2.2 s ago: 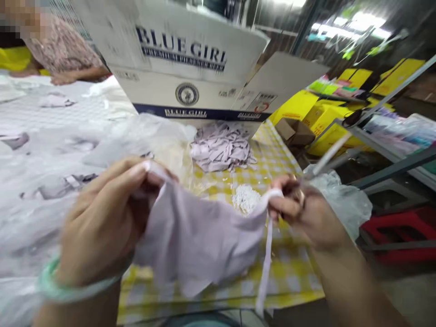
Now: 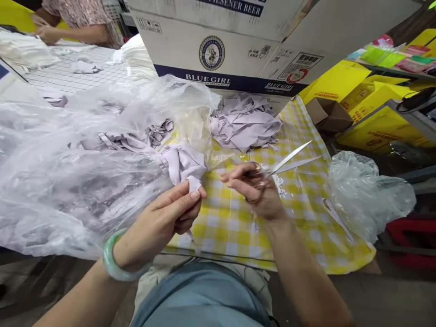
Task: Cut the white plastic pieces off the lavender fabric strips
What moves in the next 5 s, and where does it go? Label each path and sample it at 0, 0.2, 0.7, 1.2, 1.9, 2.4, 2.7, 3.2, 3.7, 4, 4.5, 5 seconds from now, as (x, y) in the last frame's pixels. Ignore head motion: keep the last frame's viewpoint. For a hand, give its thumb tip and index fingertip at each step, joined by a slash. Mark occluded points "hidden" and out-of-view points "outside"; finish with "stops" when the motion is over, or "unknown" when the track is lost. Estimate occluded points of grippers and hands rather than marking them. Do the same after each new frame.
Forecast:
metal scissors: (270, 173) (229, 184) (248, 166) (200, 189) (244, 218) (243, 220) (242, 220) (262, 214) (283, 197) (194, 192) (243, 184) (244, 196)
lavender fabric piece with straps: (184, 166) (184, 168) (237, 205) (207, 221) (231, 225) (233, 226) (234, 228) (236, 228) (231, 209) (220, 221) (205, 233) (214, 235)
left hand: (202, 190)/(207, 199) (214, 206)/(225, 229) (218, 218)/(222, 225) (188, 191)/(196, 206) (232, 202)/(236, 217) (236, 206)/(239, 220) (237, 208)/(240, 221) (260, 199)/(263, 211) (258, 240)/(256, 256) (227, 264)/(211, 276) (205, 195)/(208, 199) (215, 205)/(207, 213)
right hand: (226, 184)/(226, 180) (211, 195)/(211, 187) (226, 176)/(230, 180) (185, 206)/(186, 205) (228, 232)/(249, 236) (228, 235)/(249, 237) (228, 234)/(249, 238) (251, 225)/(268, 235) (264, 200)/(250, 199) (191, 206)/(195, 201) (221, 188)/(222, 192) (219, 216)/(218, 207)

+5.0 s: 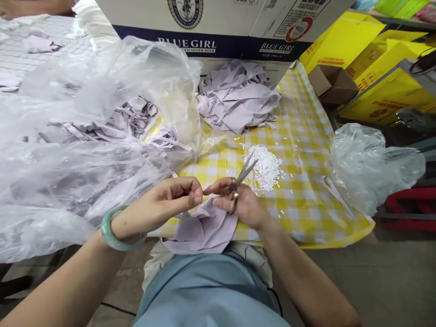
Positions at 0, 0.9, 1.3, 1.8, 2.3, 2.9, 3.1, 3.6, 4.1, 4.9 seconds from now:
metal scissors: (238, 183) (211, 192) (223, 168) (214, 173) (246, 197) (249, 197) (248, 197) (262, 196) (214, 241) (240, 142)
lavender fabric piece with straps: (204, 228) (200, 229) (207, 222) (202, 229) (220, 233) (221, 235) (221, 235) (217, 236) (206, 215) (236, 107)
left hand: (203, 195)/(195, 205) (188, 189)/(181, 205) (165, 188)/(166, 192) (188, 164)/(195, 182) (239, 182)/(242, 195) (243, 185)/(249, 195) (248, 186)/(249, 198) (266, 182)/(265, 194) (190, 236)/(206, 228) (243, 149)/(246, 149)
right hand: (209, 206)/(210, 196) (189, 217)/(188, 195) (203, 184)/(207, 183) (190, 180)/(198, 182) (230, 211)/(249, 216) (234, 210)/(254, 213) (234, 211)/(255, 214) (255, 205)/(269, 215) (214, 244)/(203, 229) (227, 160)/(227, 163)

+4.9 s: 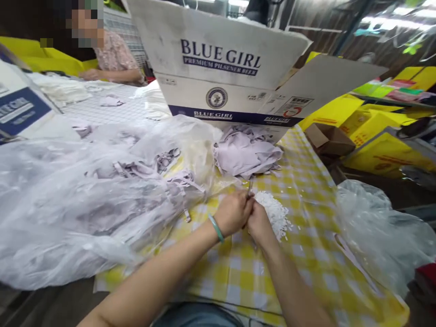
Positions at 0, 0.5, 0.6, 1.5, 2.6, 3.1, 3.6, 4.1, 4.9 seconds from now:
metal scissors: (249, 191) (251, 209) (251, 215) (256, 241) (258, 213) (232, 221) (254, 242) (257, 241) (260, 244)
lavender fabric piece with straps: hidden (182, 183) (195, 181) (223, 237) (235, 247) (226, 259) (239, 263) (243, 260) (249, 260)
left hand: (252, 197)/(254, 197) (185, 176)/(192, 173) (203, 200)/(210, 199) (200, 221)/(207, 217) (228, 237)/(227, 249) (222, 217)/(225, 230) (245, 229)/(250, 240) (245, 224)/(249, 234) (255, 231)/(258, 242)

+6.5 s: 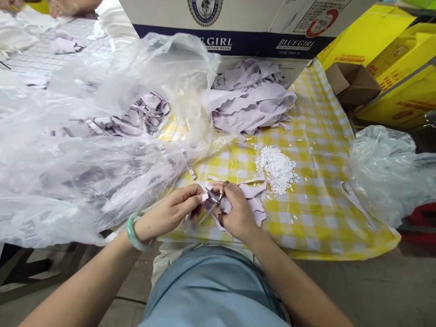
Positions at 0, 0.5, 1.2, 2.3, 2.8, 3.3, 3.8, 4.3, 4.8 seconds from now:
metal scissors: (214, 201) (216, 169) (241, 191) (254, 195) (267, 197) (222, 224) (299, 58) (169, 152) (215, 189)
lavender fabric piece with straps: (238, 202) (234, 209) (225, 217) (238, 211) (233, 201) (221, 197) (251, 101) stops
left hand: (206, 196)/(203, 207) (214, 191)/(222, 201) (236, 165)/(244, 181) (253, 181)/(256, 197) (267, 181)/(267, 196) (222, 214)/(232, 202) (240, 100)/(250, 88) (148, 155)/(155, 152) (178, 152)/(166, 151)
right hand: (217, 205)/(215, 194) (196, 186)/(201, 185) (224, 192)/(228, 193) (243, 207)/(260, 210) (258, 198)/(273, 212) (236, 226)/(230, 216) (273, 73)/(291, 64) (164, 161)/(175, 157) (200, 198)/(210, 193)

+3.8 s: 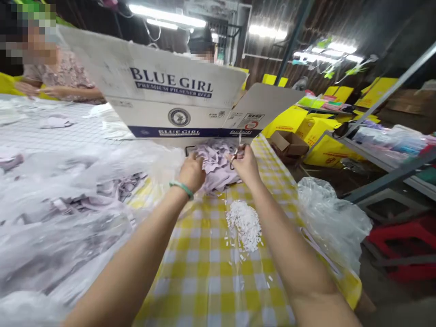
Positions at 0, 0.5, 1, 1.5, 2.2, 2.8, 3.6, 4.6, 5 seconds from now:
metal scissors: (239, 148) (140, 222) (184, 260) (177, 242) (246, 273) (225, 274) (212, 234) (226, 265) (236, 255)
lavender fabric piece with straps: hidden hidden (90, 204) (107, 217) (153, 230) (155, 240) (204, 285) (213, 287) (223, 282)
left hand: (206, 171)/(212, 163) (116, 230)/(125, 225) (150, 220)/(137, 221) (179, 268)/(186, 263) (196, 267)/(202, 259) (194, 289)/(190, 312) (169, 255)/(168, 259) (212, 243)/(215, 264) (225, 240)/(229, 260)
right hand: (226, 156)/(236, 150) (133, 234)/(145, 227) (167, 275)/(179, 266) (158, 258)/(175, 249) (228, 282)/(240, 280) (208, 287)/(216, 283) (188, 251)/(199, 244) (211, 277)/(230, 270) (222, 273)/(243, 272)

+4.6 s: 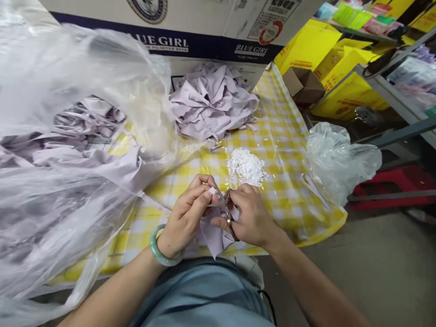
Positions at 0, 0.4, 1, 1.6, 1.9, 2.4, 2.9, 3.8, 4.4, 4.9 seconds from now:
metal scissors: (227, 208) (237, 199) (244, 194) (266, 182) (269, 163) (211, 216) (209, 226) (208, 205) (233, 203) (237, 203)
lavender fabric piece with straps: (215, 229) (225, 223) (232, 218) (233, 213) (215, 206) (206, 208) (203, 211) (198, 241) (221, 229) (226, 226)
left hand: (211, 190)/(215, 208) (226, 186)/(230, 204) (238, 181)/(242, 197) (251, 169)/(248, 188) (186, 173)/(190, 177) (158, 222)/(163, 225) (184, 220)/(180, 225) (188, 186)/(195, 203) (224, 194)/(230, 208) (232, 192)/(236, 205)
right hand: (212, 218)/(230, 211) (222, 214)/(243, 213) (232, 203)/(252, 209) (240, 192)/(246, 189) (234, 172)/(243, 172) (215, 219)/(211, 215) (203, 232)/(209, 219) (188, 217)/(192, 211) (217, 218)/(236, 216) (225, 212)/(245, 218)

